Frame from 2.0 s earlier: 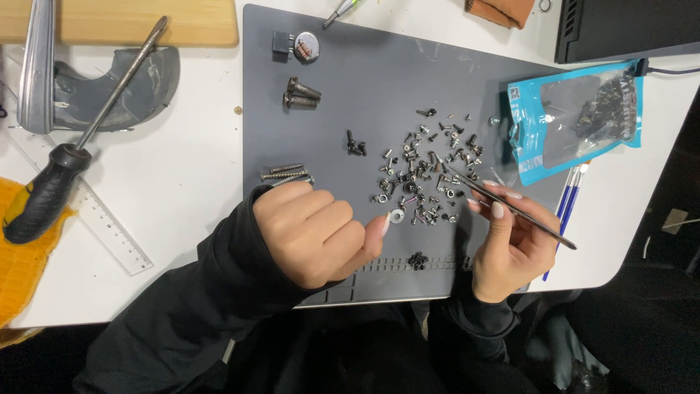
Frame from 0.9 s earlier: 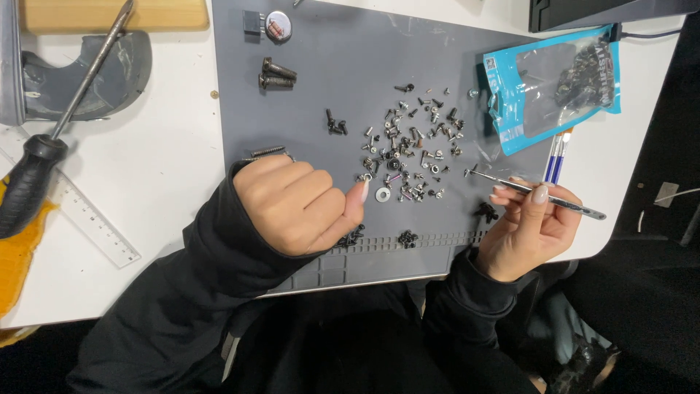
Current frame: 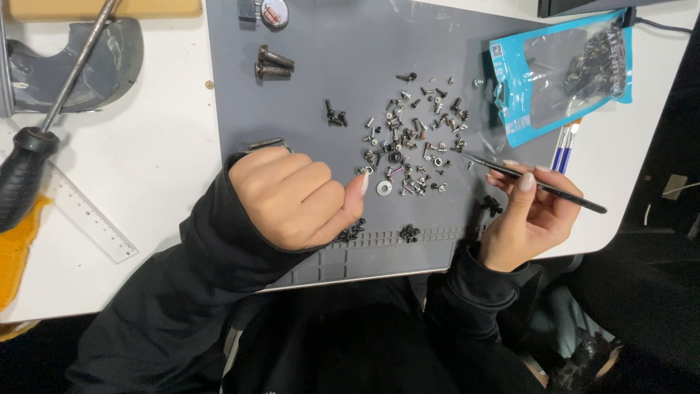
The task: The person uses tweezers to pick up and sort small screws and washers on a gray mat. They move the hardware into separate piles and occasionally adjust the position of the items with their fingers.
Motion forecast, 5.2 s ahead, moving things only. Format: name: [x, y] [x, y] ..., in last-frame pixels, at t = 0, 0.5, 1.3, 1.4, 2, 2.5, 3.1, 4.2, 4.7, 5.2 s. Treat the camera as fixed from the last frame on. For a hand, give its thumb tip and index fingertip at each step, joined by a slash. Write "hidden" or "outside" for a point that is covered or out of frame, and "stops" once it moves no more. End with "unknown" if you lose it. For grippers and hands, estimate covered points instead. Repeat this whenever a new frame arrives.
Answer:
black metal tweezers: [534, 183] [544, 170] [524, 140] [522, 140] [520, 138] [425, 147] [424, 148] [420, 161] [425, 153] [499, 144]
left hand: [359, 173]/[304, 215] [359, 173]/[306, 214] [362, 173]/[307, 214] [361, 173]/[307, 215] [332, 150]/[282, 204] [290, 127]/[249, 192] [292, 127]/[250, 191] [305, 135]/[255, 192] [292, 124]/[248, 182] [288, 118]/[237, 179]
right hand: [530, 175]/[540, 175] [530, 160]/[540, 158] [526, 132]/[525, 135] [522, 131]/[525, 133] [522, 126]/[523, 132] [413, 137]/[422, 141] [417, 138]/[424, 141] [406, 158]/[404, 153] [414, 149]/[415, 138] [498, 146]/[505, 132]

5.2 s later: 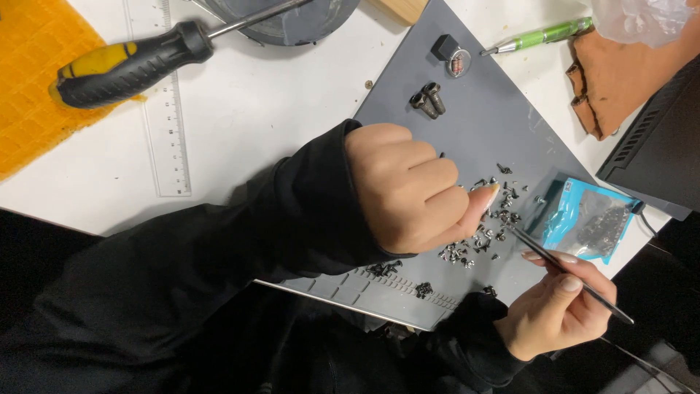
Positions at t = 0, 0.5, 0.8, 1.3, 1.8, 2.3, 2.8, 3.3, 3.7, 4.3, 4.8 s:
black metal tweezers: [570, 275] [528, 269] [526, 266] [539, 268] [538, 250] [516, 264] [524, 267] [516, 268] [518, 270] [531, 270] [513, 264]
left hand: [492, 193]/[411, 216] [486, 196]/[407, 218] [488, 196]/[413, 214] [497, 194]/[415, 221] [500, 201]/[427, 218] [500, 202]/[427, 218] [498, 202]/[423, 220] stops
right hand: [578, 280]/[572, 265] [537, 273]/[522, 259] [534, 271]/[523, 257] [552, 277]/[546, 263] [553, 253]/[536, 246] [518, 261]/[514, 250] [527, 267]/[518, 251] [519, 272]/[514, 258] [518, 269]/[515, 257] [547, 275]/[535, 264] [523, 268]/[514, 258]

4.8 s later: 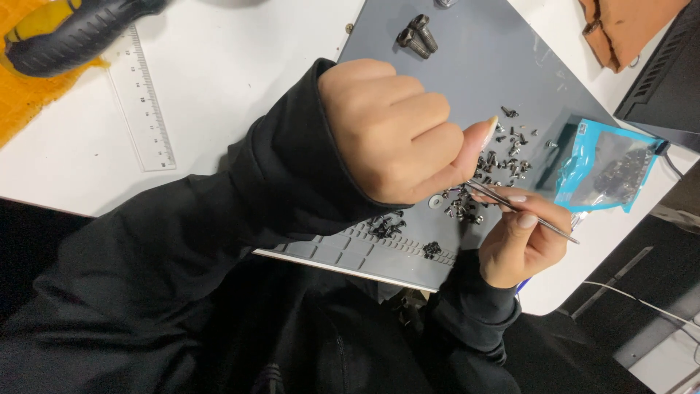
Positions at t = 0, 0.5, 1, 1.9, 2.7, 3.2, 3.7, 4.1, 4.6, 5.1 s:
black metal tweezers: [518, 210] [519, 203] [532, 246] [501, 287] [556, 244] [529, 241] [509, 233] [513, 212] [523, 204] [524, 204]
tiny black screw: hidden hidden [461, 224] [433, 258] hidden hidden hidden hidden hidden hidden
left hand: [487, 123]/[406, 157] [488, 127]/[402, 161] [480, 121]/[403, 156] [478, 121]/[402, 155] [477, 147]/[400, 172] [475, 161]/[406, 177] [477, 164]/[408, 180] [481, 163]/[410, 177] [484, 160]/[413, 178] [487, 161]/[413, 179]
right hand: [529, 213]/[520, 205] [523, 204]/[516, 195] [557, 254]/[544, 247] [524, 296]/[511, 288] [580, 259]/[572, 249] [544, 250]/[537, 243] [527, 246]/[516, 237] [528, 235]/[523, 220] [543, 222]/[534, 206] [542, 218]/[531, 205]

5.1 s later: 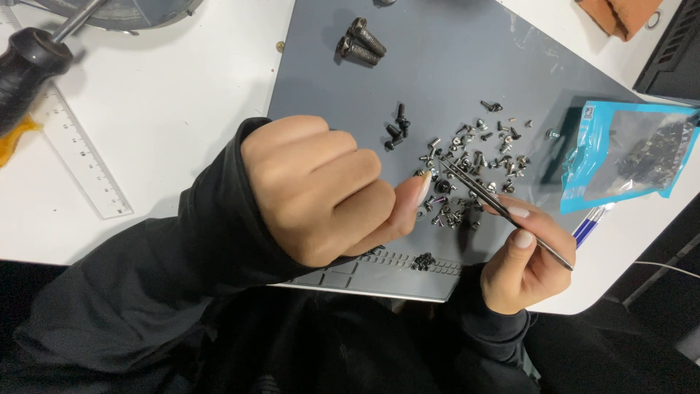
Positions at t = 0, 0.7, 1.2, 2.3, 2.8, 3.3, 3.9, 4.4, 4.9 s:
black metal tweezers: [506, 214] [509, 214] [525, 229] [532, 304] [588, 226] [553, 203] [550, 200] [556, 209] [550, 208]
left hand: [423, 188]/[334, 218] [416, 179]/[330, 213] [412, 168]/[330, 208] [407, 154]/[328, 204] [415, 177]/[335, 219] [428, 194]/[355, 213] [431, 198]/[356, 216] [442, 194]/[355, 219] [433, 186]/[344, 216]
right hand: [526, 231]/[517, 214] [533, 231]/[527, 215] [556, 252]/[548, 235] [558, 324]/[549, 307] [615, 253]/[608, 238] [572, 228]/[571, 218] [571, 227]/[569, 214] [583, 231]/[579, 223] [575, 226]/[575, 224]

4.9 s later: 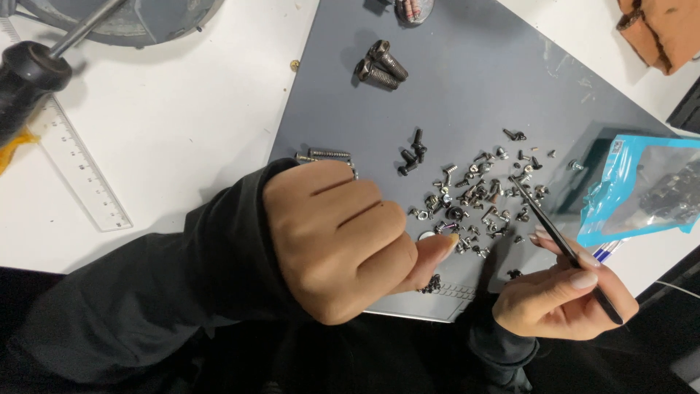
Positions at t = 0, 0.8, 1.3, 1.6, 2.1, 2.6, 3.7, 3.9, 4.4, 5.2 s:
black metal tweezers: [567, 250] [591, 267] [552, 280] [556, 292] [542, 297] [554, 285] [474, 279] [526, 291] [531, 300] [538, 290]
small black screw: hidden hidden hidden hidden hidden [469, 277] [369, 300] stops
left hand: [448, 239]/[350, 264] [429, 190]/[331, 237] [426, 188]/[344, 222] [430, 193]/[353, 218] [431, 189]/[354, 215] [432, 187]/[352, 215] [430, 188]/[357, 211] [430, 188]/[353, 213] [429, 186]/[355, 213] [428, 188]/[348, 218]
right hand: [593, 274]/[593, 269] [629, 305]/[614, 280] [595, 308]/[583, 292] [590, 319]/[579, 306] [572, 321]/[565, 309] [586, 308]/[575, 293] [514, 286]/[502, 281] [559, 308]/[552, 300] [560, 331]/[562, 310] [560, 311]/[587, 300]

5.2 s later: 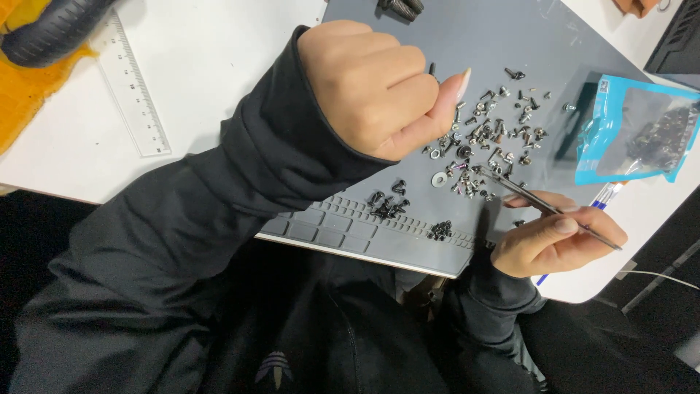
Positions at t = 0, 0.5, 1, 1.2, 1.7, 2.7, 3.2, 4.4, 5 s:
black metal tweezers: [550, 209] [549, 206] [497, 228] [485, 230] [551, 216] [534, 224] [554, 223] [582, 221] [614, 205]
small black screw: [477, 170] [478, 166] [416, 203] [405, 205] hidden hidden hidden hidden hidden
left hand: [460, 75]/[389, 109] [461, 74]/[390, 110] [462, 75]/[389, 110] [459, 76]/[388, 110] [462, 78]/[390, 110] [467, 78]/[392, 110] [462, 78]/[392, 110] [461, 85]/[388, 117] [453, 92]/[379, 127]
right hand: [573, 220]/[596, 212] [533, 190]/[540, 191] [480, 223]/[489, 221] [463, 226]/[471, 222] [539, 208]/[548, 206] [517, 206]/[525, 209] [540, 214]/[548, 214] [587, 216]/[583, 214] [614, 199]/[617, 196]

